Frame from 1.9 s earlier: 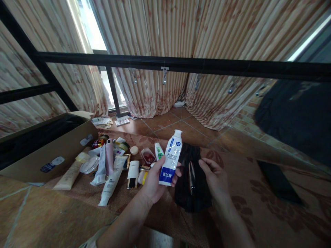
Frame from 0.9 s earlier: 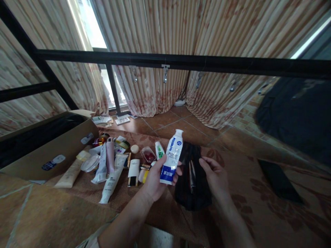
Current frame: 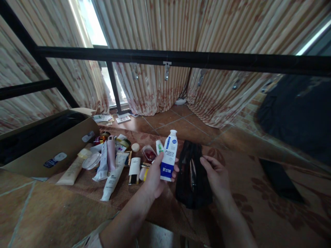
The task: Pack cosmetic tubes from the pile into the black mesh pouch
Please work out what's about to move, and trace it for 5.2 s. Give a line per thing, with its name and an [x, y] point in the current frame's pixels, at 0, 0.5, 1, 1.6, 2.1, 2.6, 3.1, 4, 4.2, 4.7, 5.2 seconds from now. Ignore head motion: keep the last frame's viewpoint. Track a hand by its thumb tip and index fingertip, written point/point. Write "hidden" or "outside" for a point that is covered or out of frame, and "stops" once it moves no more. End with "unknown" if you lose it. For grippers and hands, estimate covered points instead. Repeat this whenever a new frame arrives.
left hand: [163, 153]/[177, 160] [165, 156]/[178, 160] [165, 158]/[179, 160] [165, 159]/[181, 161] [167, 161]/[182, 163] [167, 161]/[182, 164] [167, 161]/[179, 163] [167, 156]/[180, 159] stops

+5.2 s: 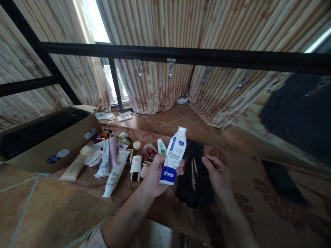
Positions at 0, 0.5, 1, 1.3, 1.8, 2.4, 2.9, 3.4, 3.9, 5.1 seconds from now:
white and blue tube: [174, 156] [173, 157] [171, 158] [170, 160] [173, 161] [173, 160] [171, 163] stops

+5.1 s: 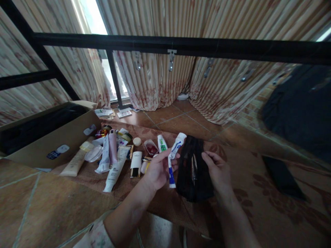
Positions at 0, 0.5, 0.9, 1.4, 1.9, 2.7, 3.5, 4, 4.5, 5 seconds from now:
white and blue tube: [173, 159] [175, 164] [175, 164] [173, 164] [167, 159] [183, 153] [190, 158] [190, 170] stops
left hand: [171, 151]/[176, 150] [177, 156]/[176, 154] [179, 157]/[176, 155] [178, 156]/[174, 153] [169, 153]/[172, 150] [193, 167]/[189, 154] [185, 170]/[189, 154] [186, 163]/[189, 154] [176, 157]/[179, 149] [167, 163]/[167, 155]

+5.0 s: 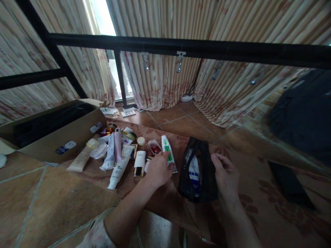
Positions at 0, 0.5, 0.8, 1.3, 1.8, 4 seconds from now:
left hand: [171, 164]/[171, 155] [170, 164]/[170, 155] [166, 161]/[165, 153] [145, 152]/[150, 152] [152, 174]/[157, 158] [147, 138]/[145, 135]

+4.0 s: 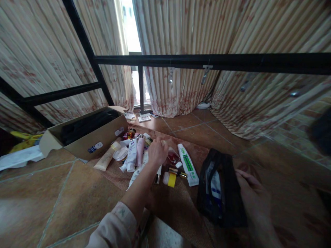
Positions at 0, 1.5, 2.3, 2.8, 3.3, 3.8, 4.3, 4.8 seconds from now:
small round cream-colored jar: hidden [210, 170] [200, 164] stops
left hand: [165, 145]/[163, 141] [214, 181]/[211, 162] [193, 153]/[201, 167] [199, 159]/[201, 172] [204, 166]/[202, 171] [202, 163]/[201, 171] stops

